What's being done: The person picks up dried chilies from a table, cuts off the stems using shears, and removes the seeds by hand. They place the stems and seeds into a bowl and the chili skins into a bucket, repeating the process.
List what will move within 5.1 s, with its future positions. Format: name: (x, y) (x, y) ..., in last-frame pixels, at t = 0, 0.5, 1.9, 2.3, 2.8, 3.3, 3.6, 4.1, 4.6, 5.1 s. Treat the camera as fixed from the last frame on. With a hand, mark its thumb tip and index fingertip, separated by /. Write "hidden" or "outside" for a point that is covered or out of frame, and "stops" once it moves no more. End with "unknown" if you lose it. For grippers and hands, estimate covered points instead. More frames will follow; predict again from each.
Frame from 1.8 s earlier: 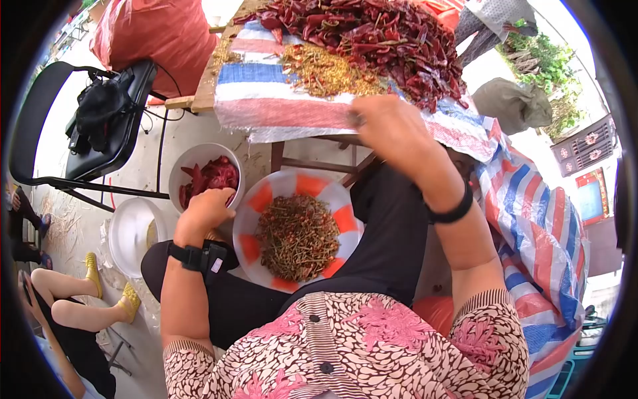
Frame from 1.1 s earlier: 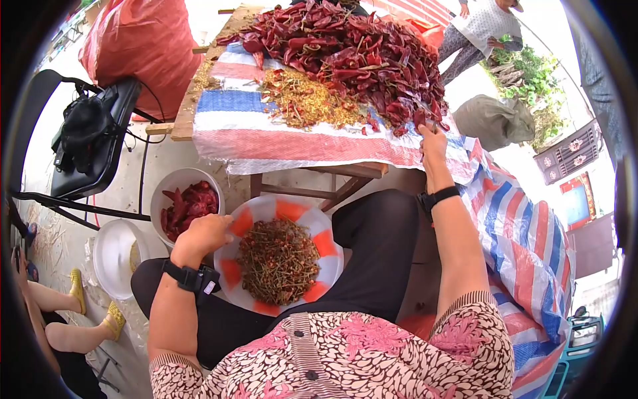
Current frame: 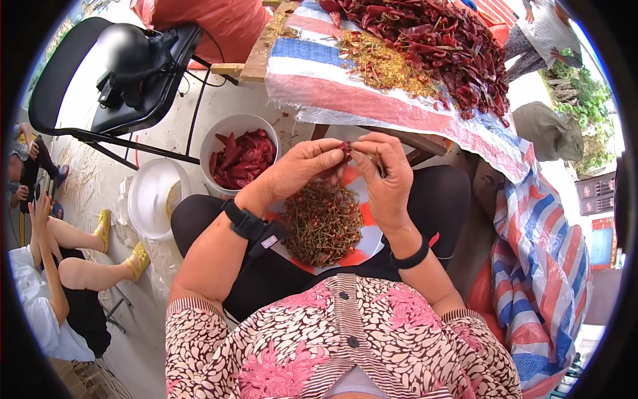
small blue-handled shears: (380, 166) (372, 174) hidden (467, 113) (396, 156) (349, 184) (350, 183) (362, 180) (366, 180) (377, 178)
dried red chili: (342, 155) (334, 168) (241, 131) hidden hidden hidden hidden hidden hidden hidden
dried red chili: hidden hidden hidden hidden (357, 160) (324, 182) (315, 185) (324, 187) (313, 176) hidden
left hand: (340, 153)/(353, 155) (337, 154)/(354, 160) (253, 132)/(239, 115) (287, 149)/(284, 131) (354, 163)/(363, 146) (323, 162)/(336, 172) (321, 167)/(322, 181) (325, 170)/(329, 184) (313, 162)/(318, 181) (261, 171)/(257, 149)
right hand: (355, 155)/(359, 141) (349, 164)/(352, 156) (467, 131)/(469, 127) (464, 115)/(468, 112) (370, 152)/(371, 148) (334, 176)/(333, 168) (329, 179)/(330, 179) (346, 173)/(339, 174) (355, 178)/(348, 181) (368, 184)/(368, 175)

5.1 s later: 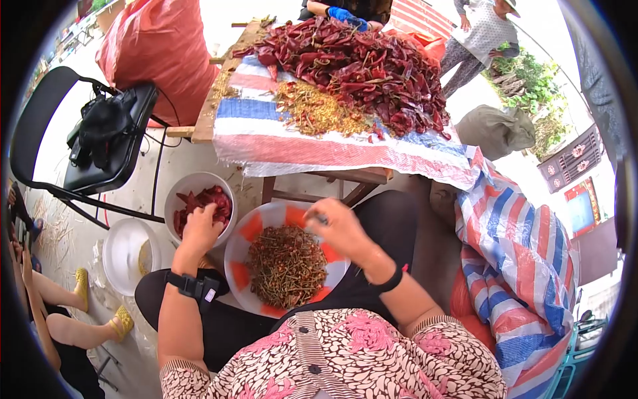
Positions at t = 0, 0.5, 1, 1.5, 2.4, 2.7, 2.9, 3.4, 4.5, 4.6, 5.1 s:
small blue-handled shears: (319, 217) (346, 177) (374, 135) (301, 214) (290, 209) (303, 197) (302, 198) (310, 203) hidden hidden (294, 166)
dried red chili: hidden hidden (358, 128) (280, 202) (267, 207) (275, 203) (276, 203) (256, 205) hidden hidden hidden
dried red chili: hidden hidden hidden hidden hidden hidden hidden hidden (416, 117) (412, 109) (281, 171)
left hand: (219, 225)/(213, 205) (240, 242)/(238, 227) (270, 209)/(275, 184) (274, 210)/(283, 181) (277, 208)/(277, 207) (279, 209)/(284, 211) (279, 211)/(282, 212) (258, 214)/(257, 206) (243, 233)/(241, 219) (248, 225)/(246, 214) (277, 191)/(279, 157)
right hand: (311, 224)/(311, 216) (408, 123)/(411, 125) (365, 130)/(363, 134) (288, 190)/(284, 204) (278, 204)/(279, 196) (286, 194)/(282, 196) (291, 193)/(285, 197) (294, 207)/(297, 206) (414, 123)/(420, 118) (412, 117)/(418, 112) (281, 184)/(280, 172)

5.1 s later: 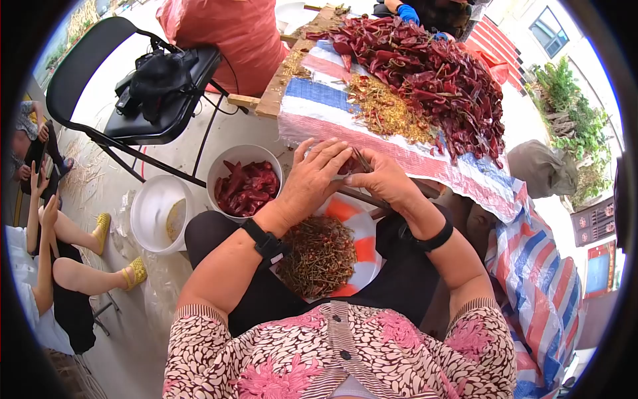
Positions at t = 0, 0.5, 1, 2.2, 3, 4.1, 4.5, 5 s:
small blue-handled shears: (362, 163) (360, 151) (366, 157) hidden (449, 103) (355, 156) (358, 157) (370, 155)
dried red chili: (348, 165) (320, 156) (338, 165) (314, 176) hidden hidden hidden hidden
dried red chili: hidden hidden hidden hidden (434, 94) (329, 152) (326, 160) (340, 163)
left hand: (339, 183)/(350, 149) (332, 162)/(328, 145) (346, 169)/(348, 174) (314, 185)/(323, 167) (299, 206)/(303, 186) (335, 147)/(337, 135) (340, 160)/(339, 153) (348, 164)/(349, 168)
right hand: (346, 177)/(347, 164) (341, 154)/(335, 148) (349, 156)/(350, 157) (363, 200)/(360, 191) (443, 107)/(447, 100) (338, 152)/(338, 148) (339, 155)/(342, 147) (355, 148)/(352, 153)

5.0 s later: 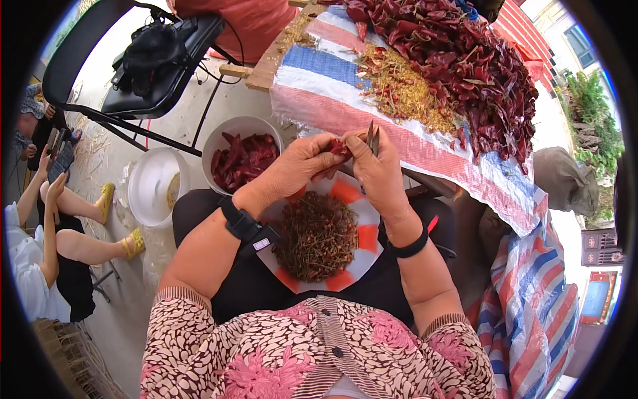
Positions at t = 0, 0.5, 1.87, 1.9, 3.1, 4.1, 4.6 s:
small blue-handled shears: (372, 146) (362, 156) (359, 143) (361, 142) (357, 158) (340, 189) (327, 160)
dried red chili: (338, 150) (333, 162) (321, 143) (321, 143) (318, 159) (315, 161) (309, 164)
left hand: (343, 155)/(344, 159) (334, 173)/(339, 173) (320, 132)/(327, 130) (320, 132)/(327, 129) (322, 151)/(325, 146) (314, 161)/(314, 158) (309, 161)/(310, 158)
right hand: (353, 136)/(349, 141) (350, 144)/(347, 152) (339, 131)/(337, 130) (342, 127)/(338, 129) (342, 165)/(350, 146) (331, 163)/(322, 176) (319, 169)/(322, 168)

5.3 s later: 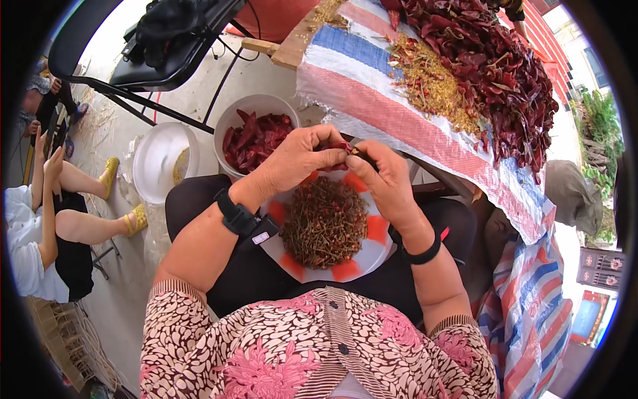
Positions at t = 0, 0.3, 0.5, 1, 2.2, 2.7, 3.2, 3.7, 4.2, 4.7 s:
small blue-handled shears: (365, 159) (362, 160) (382, 158) (407, 157) (475, 162) (393, 185) (379, 199) (396, 199) (395, 198) (439, 186)
dried red chili: hidden hidden hidden hidden (452, 136) (348, 179) (344, 189) (339, 202) (334, 190) hidden
left hand: (346, 155)/(344, 154) (345, 151)/(345, 152) (344, 158)/(343, 161) (277, 140)/(281, 120) (359, 154)/(376, 175) (356, 164)/(363, 168) (357, 191)/(359, 192) (351, 203)/(354, 207) (332, 202)/(335, 200) (272, 166)/(275, 146)
right hand: (350, 161)/(352, 156) (349, 161)/(357, 152) (363, 154)/(371, 146) (388, 154)/(401, 130) (443, 145)/(450, 141) (368, 177)/(370, 159) (357, 188)/(364, 180) (370, 190)/(365, 187) (378, 190)/(369, 193) (426, 184)/(427, 180)

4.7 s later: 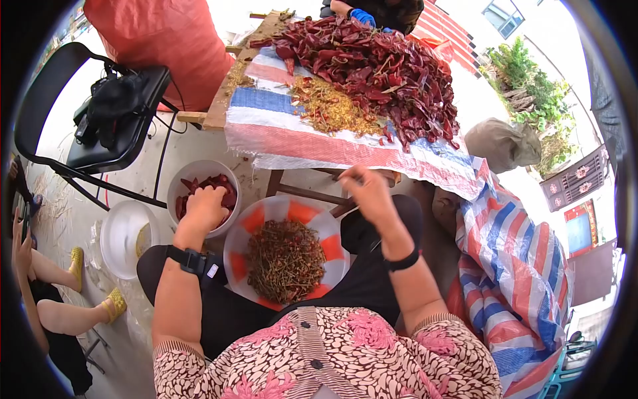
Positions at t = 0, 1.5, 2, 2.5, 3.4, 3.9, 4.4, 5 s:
small blue-handled shears: (355, 180) (314, 195) (313, 201) (340, 182) (383, 150) (328, 173) (305, 175) (309, 211)
dried red chili: hidden (287, 182) (259, 172) hidden hidden hidden hidden hidden
dried orange-red chili: hidden hidden hidden hidden (367, 145) (282, 180) (269, 178) (261, 175)
left hand: (223, 211)/(221, 195) (285, 198)/(297, 183) (260, 180)/(267, 172) (222, 195)/(217, 181) (284, 185)/(290, 180) (284, 173)/(291, 173) (269, 158)/(278, 167) (258, 165)/(267, 155)
right hand: (344, 182)/(345, 180) (297, 192)/(290, 189) (298, 200)/(293, 199) (408, 142)/(414, 142) (375, 144)/(374, 149) (301, 177)/(301, 171) (286, 173)/(286, 168) (303, 214)/(302, 204)

